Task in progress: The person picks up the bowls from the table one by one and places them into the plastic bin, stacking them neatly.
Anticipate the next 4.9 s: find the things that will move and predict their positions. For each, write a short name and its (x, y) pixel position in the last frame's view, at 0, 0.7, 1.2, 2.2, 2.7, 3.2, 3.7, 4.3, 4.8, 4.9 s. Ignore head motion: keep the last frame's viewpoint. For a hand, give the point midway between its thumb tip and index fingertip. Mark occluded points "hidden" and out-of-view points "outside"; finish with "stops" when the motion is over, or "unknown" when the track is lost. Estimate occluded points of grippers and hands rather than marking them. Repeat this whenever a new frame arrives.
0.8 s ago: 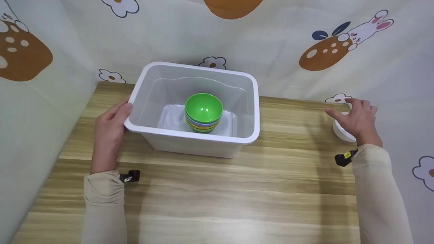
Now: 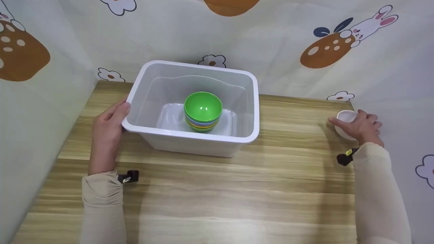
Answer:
white bowl: (347, 125) (346, 124) (346, 124) (341, 123) (333, 116) (330, 109) (324, 90) (310, 79) (292, 71) (285, 68)
right hand: (344, 117) (342, 120) (342, 121) (335, 121) (325, 115) (320, 107) (313, 90) (299, 81) (281, 74) (274, 71)

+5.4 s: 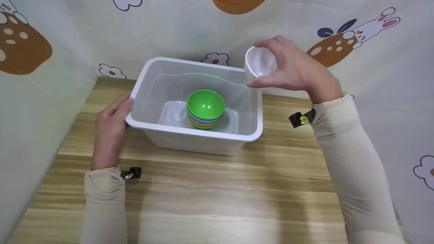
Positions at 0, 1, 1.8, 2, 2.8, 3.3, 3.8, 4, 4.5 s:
white bowl: (261, 64) (218, 69) (206, 78) (205, 77) (199, 93) (201, 97) (202, 100) stops
right hand: (250, 68) (207, 74) (194, 82) (194, 81) (187, 97) (189, 102) (192, 105) stops

